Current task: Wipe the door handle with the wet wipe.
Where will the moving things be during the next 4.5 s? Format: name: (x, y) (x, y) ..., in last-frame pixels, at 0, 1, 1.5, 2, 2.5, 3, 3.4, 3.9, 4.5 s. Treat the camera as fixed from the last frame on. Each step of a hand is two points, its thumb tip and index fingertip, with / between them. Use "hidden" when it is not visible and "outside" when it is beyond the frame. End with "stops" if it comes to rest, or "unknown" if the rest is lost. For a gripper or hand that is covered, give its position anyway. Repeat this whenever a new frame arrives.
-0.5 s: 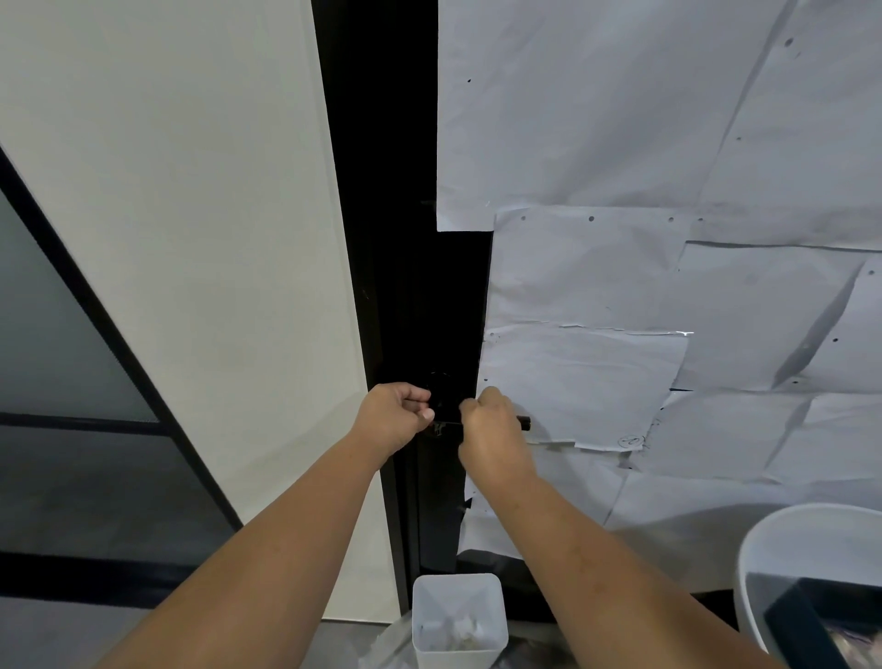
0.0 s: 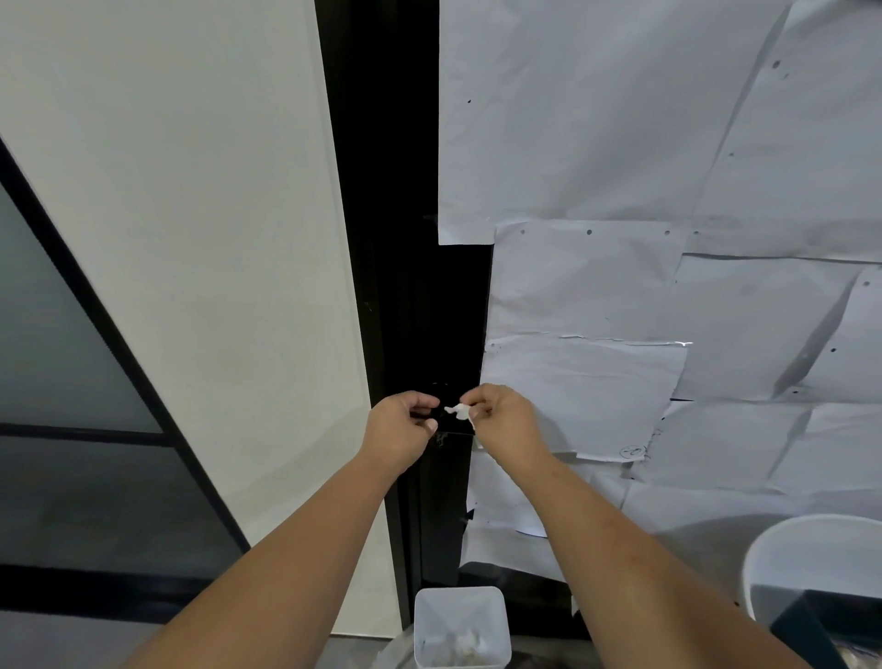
white wet wipe: (460, 411) (425, 404) (428, 389) (423, 416) (422, 419) (425, 411) (463, 411) (469, 403) (423, 407)
left hand: (432, 422)/(437, 401) (413, 403)/(420, 396) (423, 398)/(424, 400) (427, 424)/(425, 420) (421, 426)/(420, 424) (427, 426)/(426, 410) (450, 419)/(458, 427) (451, 416)/(463, 412) (429, 426)/(425, 408)
right hand: (478, 408)/(463, 400) (476, 419)/(467, 418) stops

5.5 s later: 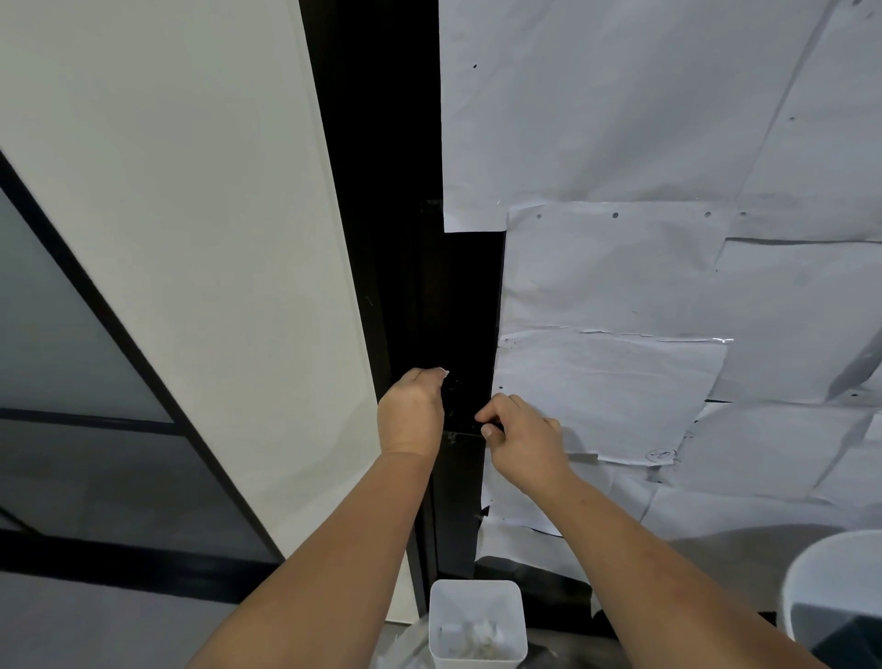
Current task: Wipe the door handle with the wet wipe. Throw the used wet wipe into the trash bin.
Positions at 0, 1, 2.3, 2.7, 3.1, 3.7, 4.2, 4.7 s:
white wet wipe: (445, 374) (465, 387) (455, 447) (472, 439) (472, 448) (471, 503) (478, 586) (476, 627)
left hand: (440, 397)/(442, 377) (443, 396)/(460, 380) (455, 451)/(450, 442) (469, 445)/(467, 424) (447, 443)/(454, 443) (448, 498)/(458, 488) (462, 582)/(461, 579) (460, 629)/(462, 602)
right hand: (488, 423)/(477, 415) (490, 422)/(484, 415) (519, 461)/(494, 436) (482, 449)/(481, 425) (503, 454)/(496, 460) (499, 515)/(498, 517) (510, 599)/(496, 594) (497, 636)/(485, 622)

